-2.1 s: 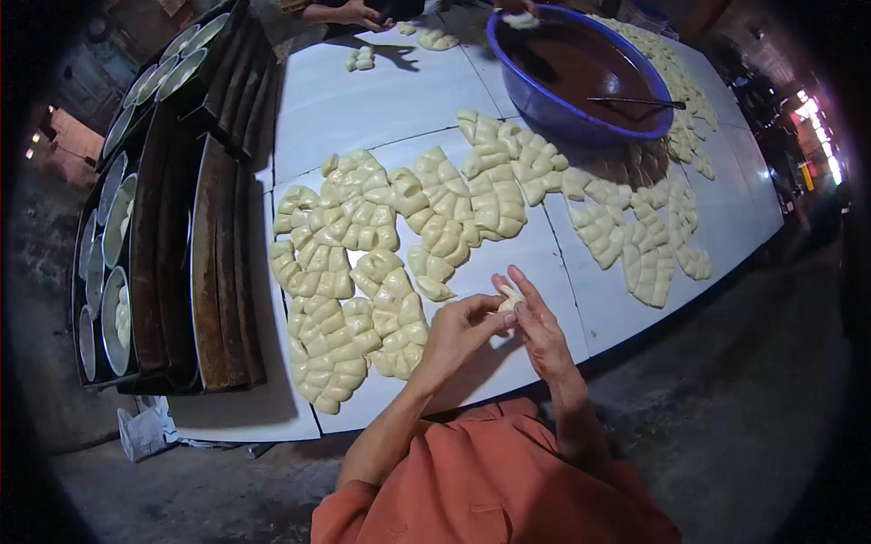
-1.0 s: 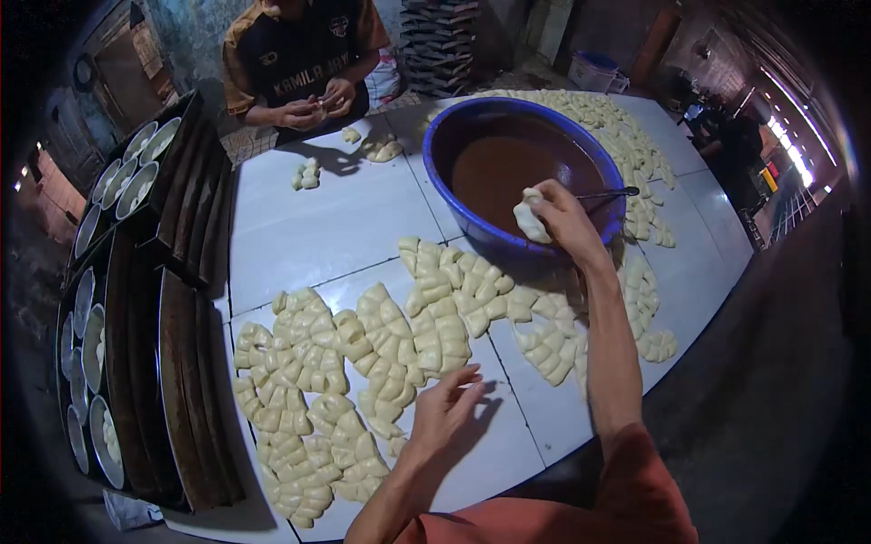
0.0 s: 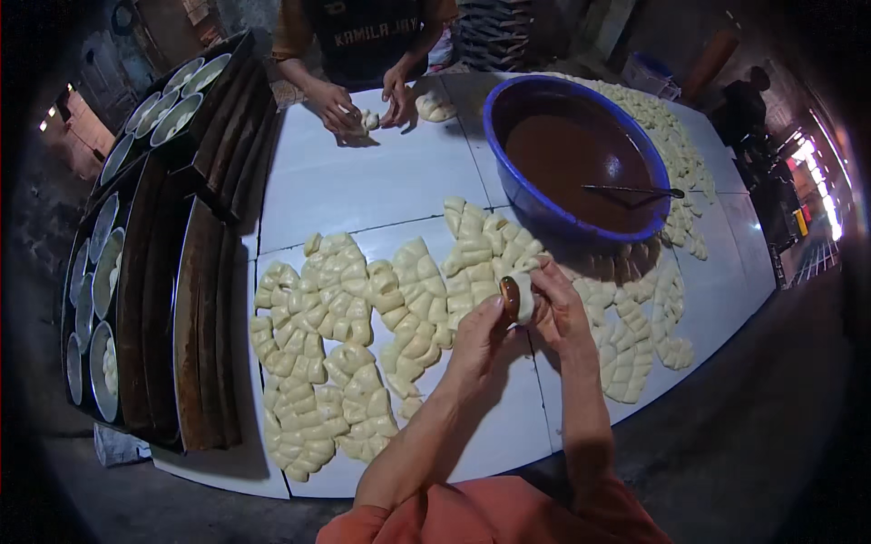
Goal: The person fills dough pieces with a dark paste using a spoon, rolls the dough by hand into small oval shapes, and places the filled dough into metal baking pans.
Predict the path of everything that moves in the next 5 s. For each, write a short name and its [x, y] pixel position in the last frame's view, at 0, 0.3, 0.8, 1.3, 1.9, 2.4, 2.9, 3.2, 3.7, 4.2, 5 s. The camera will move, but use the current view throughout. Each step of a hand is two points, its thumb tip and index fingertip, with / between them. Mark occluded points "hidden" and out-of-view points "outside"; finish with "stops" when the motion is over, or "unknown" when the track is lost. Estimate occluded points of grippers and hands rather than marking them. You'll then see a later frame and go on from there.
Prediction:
small pale dough piece: [517, 298] [480, 332] [461, 347] [477, 367] [473, 407] [482, 408] stops
small pale dough piece: hidden hidden hidden hidden [408, 406] [414, 400] [458, 399] [485, 371] [569, 242] [569, 204] [481, 325]
left hand: [497, 298]/[515, 296] [463, 330]/[471, 326] [462, 329]/[465, 322] [468, 364]/[482, 353] [468, 392]/[472, 394] [375, 402]/[376, 383] [453, 413]/[448, 398] [467, 370]/[467, 346] [536, 341]/[531, 309] [499, 345]/[496, 334] [462, 321]/[463, 313]
right hand: [535, 273]/[531, 260] [482, 351]/[490, 315] [470, 362]/[469, 343] [479, 363]/[494, 357] [476, 414]/[479, 397] [415, 425]/[413, 405] [466, 401]/[465, 382] [485, 377]/[492, 362] [582, 227]/[578, 221] [558, 203]/[560, 209] [476, 339]/[486, 312]

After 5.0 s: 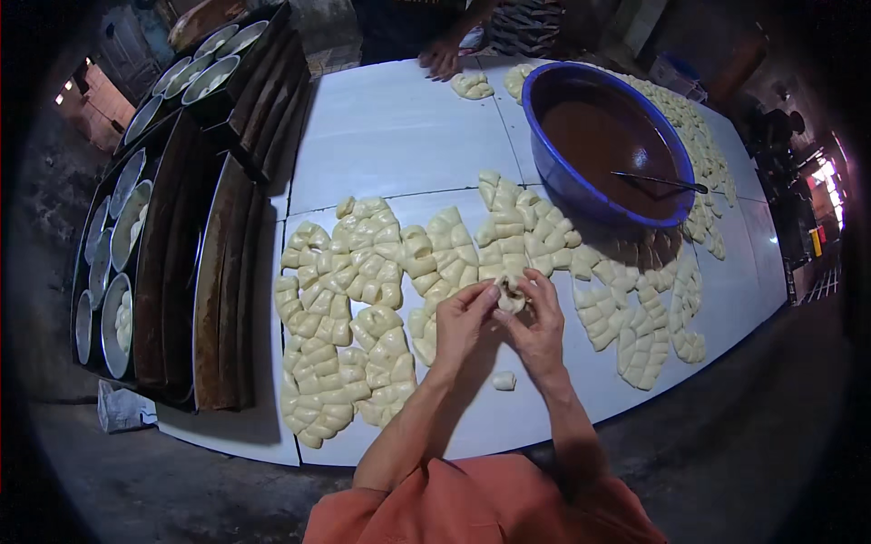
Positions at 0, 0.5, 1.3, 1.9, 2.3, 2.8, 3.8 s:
small pale dough piece: [510, 294] [494, 311] [504, 346] [507, 359] stops
small pale dough piece: hidden hidden hidden [436, 353] [497, 358] [504, 327] [594, 197]
left hand: [492, 289]/[493, 282] [495, 290]/[497, 287] [497, 332]/[499, 330] [414, 352]/[417, 329] [425, 347]/[428, 327] [489, 328]/[489, 322] [511, 299]/[511, 287]
right hand: [505, 308]/[517, 282] [501, 322]/[500, 298] [512, 354]/[515, 336] [448, 369]/[451, 353] [498, 362]/[492, 346] [499, 339]/[501, 326] [592, 190]/[592, 189]

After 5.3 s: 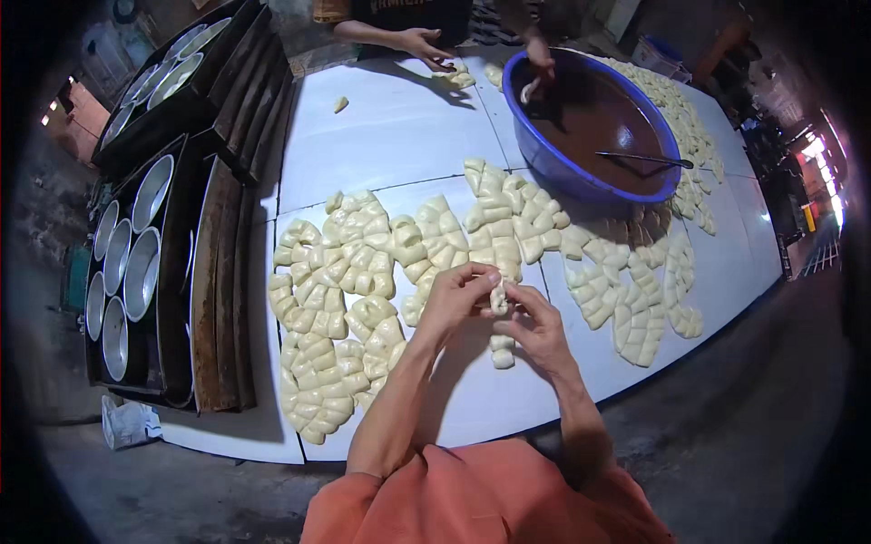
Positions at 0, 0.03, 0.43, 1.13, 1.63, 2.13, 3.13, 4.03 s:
small pale dough piece: [499, 296] [500, 298] [509, 310] [517, 353] stops
small pale dough piece: hidden hidden hidden [429, 322] [443, 315] [459, 309] [523, 307] [577, 174]
left hand: [498, 277]/[501, 277] [500, 280]/[503, 279] [504, 304]/[513, 297] [497, 342]/[500, 329] [431, 312]/[430, 290] [439, 324]/[441, 285] [512, 304]/[498, 276] [529, 283]/[527, 273]
right hand: [502, 313]/[501, 295] [501, 317]/[501, 297] [513, 303]/[525, 298] [526, 351]/[526, 352] [449, 312]/[469, 313] [467, 309]/[470, 295] [521, 311]/[527, 297] [572, 175]/[573, 177]

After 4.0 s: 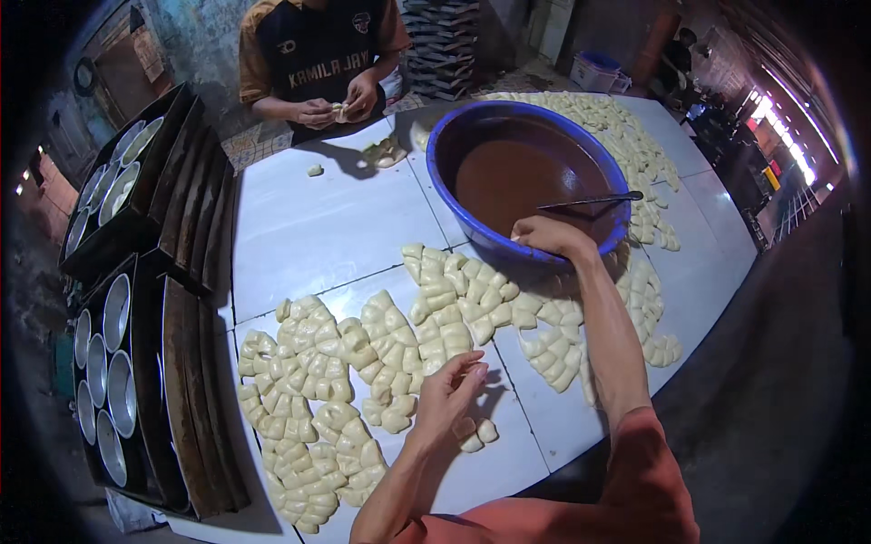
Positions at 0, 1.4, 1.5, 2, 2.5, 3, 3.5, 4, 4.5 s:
small pale dough piece: [520, 238] [457, 381] [460, 400] [469, 425] [495, 460] [491, 443] hidden hidden hidden
small pale dough piece: hidden hidden hidden hidden [398, 417] [398, 417] [424, 433] [453, 427] [489, 388]
left hand: [482, 369]/[481, 355] [451, 383]/[448, 370] [451, 383]/[454, 374] [462, 421]/[472, 407] [469, 457]/[471, 444] [436, 445]/[434, 420] [390, 416]/[401, 399] [447, 426]/[445, 419] [506, 401]/[488, 343]
right hand: [515, 240]/[518, 240] [460, 390]/[460, 380] [456, 395]/[455, 386] [463, 419]/[477, 412] [500, 466]/[504, 448] [488, 435]/[506, 416] [431, 447]/[430, 434] [457, 425]/[454, 413] [498, 378]/[495, 369]

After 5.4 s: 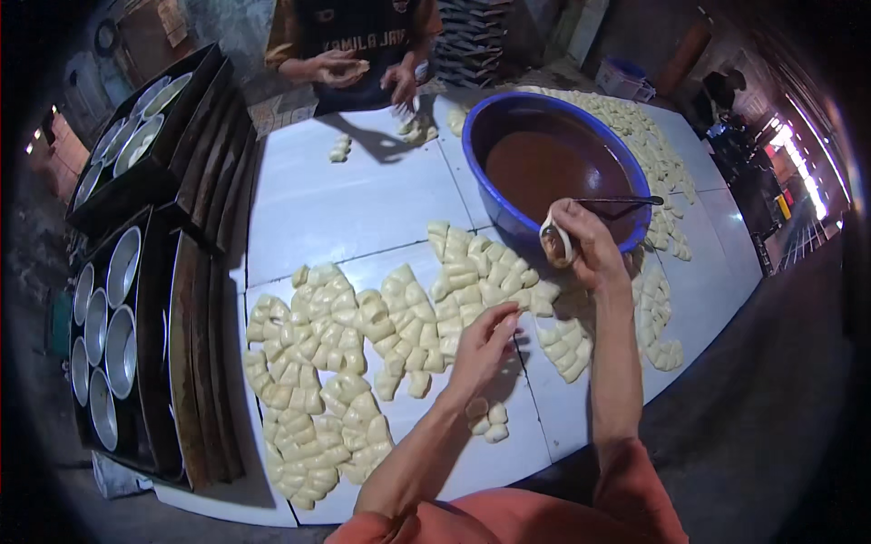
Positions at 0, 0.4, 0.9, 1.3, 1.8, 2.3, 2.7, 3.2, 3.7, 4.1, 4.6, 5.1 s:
small pale dough piece: [555, 241] [476, 337] [458, 367] [459, 380] [455, 442] [477, 438] hidden hidden hidden hidden [474, 439] [474, 439]
small pale dough piece: [419, 384] [419, 384] [419, 384] [419, 384] [419, 384] [419, 384] [419, 384] [460, 416] [488, 396] [556, 250] [553, 219] [495, 323]
left hand: [513, 316]/[517, 308] [457, 337]/[465, 331] [449, 345]/[453, 337] [452, 379]/[460, 368] [456, 425]/[462, 429] [474, 438]/[462, 409] [404, 404]/[395, 379] [451, 420]/[451, 411] [509, 405]/[497, 352] [514, 370]/[504, 338] [493, 365]/[491, 355] [474, 322]/[490, 315]
right hand: [553, 215]/[550, 219] [489, 344]/[491, 316] [460, 362]/[452, 353] [459, 387]/[467, 373] [462, 448]/[468, 433] [501, 434]/[508, 424] [447, 406]/[453, 390] [463, 418]/[463, 405] [495, 395]/[491, 371] [567, 240]/[561, 234] [542, 214]/[543, 219] [511, 304]/[505, 290]

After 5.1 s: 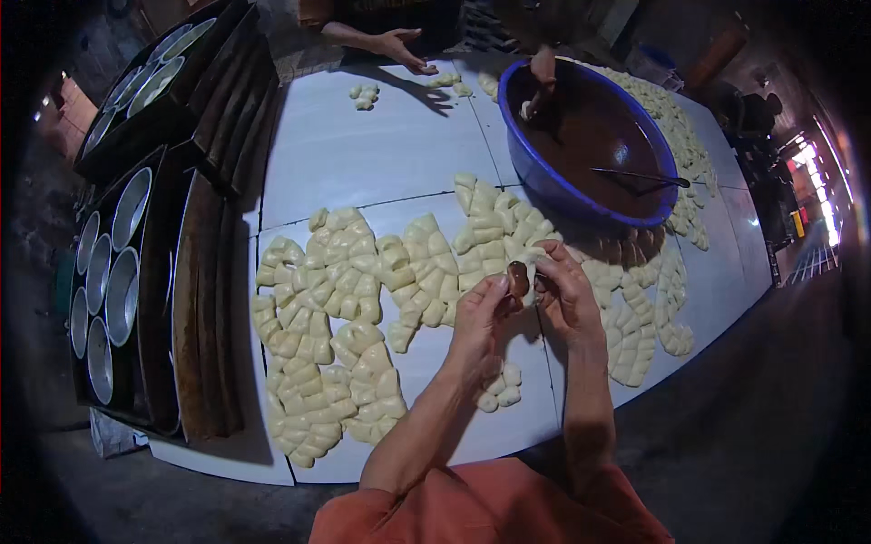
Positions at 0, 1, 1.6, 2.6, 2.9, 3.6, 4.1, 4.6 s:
small pale dough piece: [495, 386] [495, 386] [495, 386] [498, 379] [457, 386] [146, 296] hidden hidden
small pale dough piece: [521, 279] [487, 309] [477, 351] hidden hidden hidden hidden hidden
left hand: [500, 277]/[515, 272] [488, 322]/[483, 304] [470, 350]/[477, 350] [498, 400]/[486, 357] [458, 403]/[442, 355] [148, 304]/[130, 254] [128, 286]/[116, 244] [155, 285]/[113, 225]
right hand: [540, 261]/[534, 247] [489, 316]/[492, 305] [491, 346]/[481, 345] [513, 377]/[511, 351] [473, 383]/[462, 359] [161, 276]/[168, 267] [143, 302]/[147, 275] [143, 317]/[144, 286]

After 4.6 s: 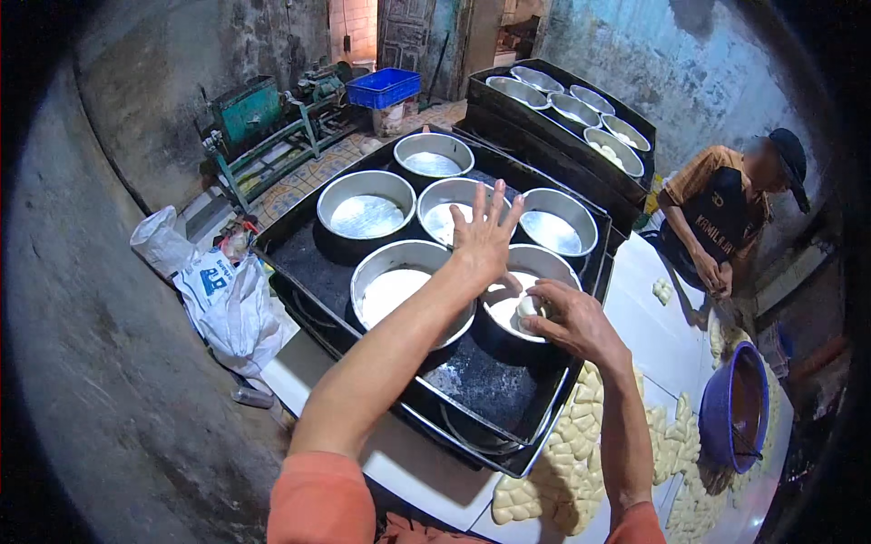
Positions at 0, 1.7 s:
left hand: [511, 292]/[517, 198] [404, 323]/[395, 312]
right hand: [528, 324]/[536, 298] [427, 323]/[429, 308]

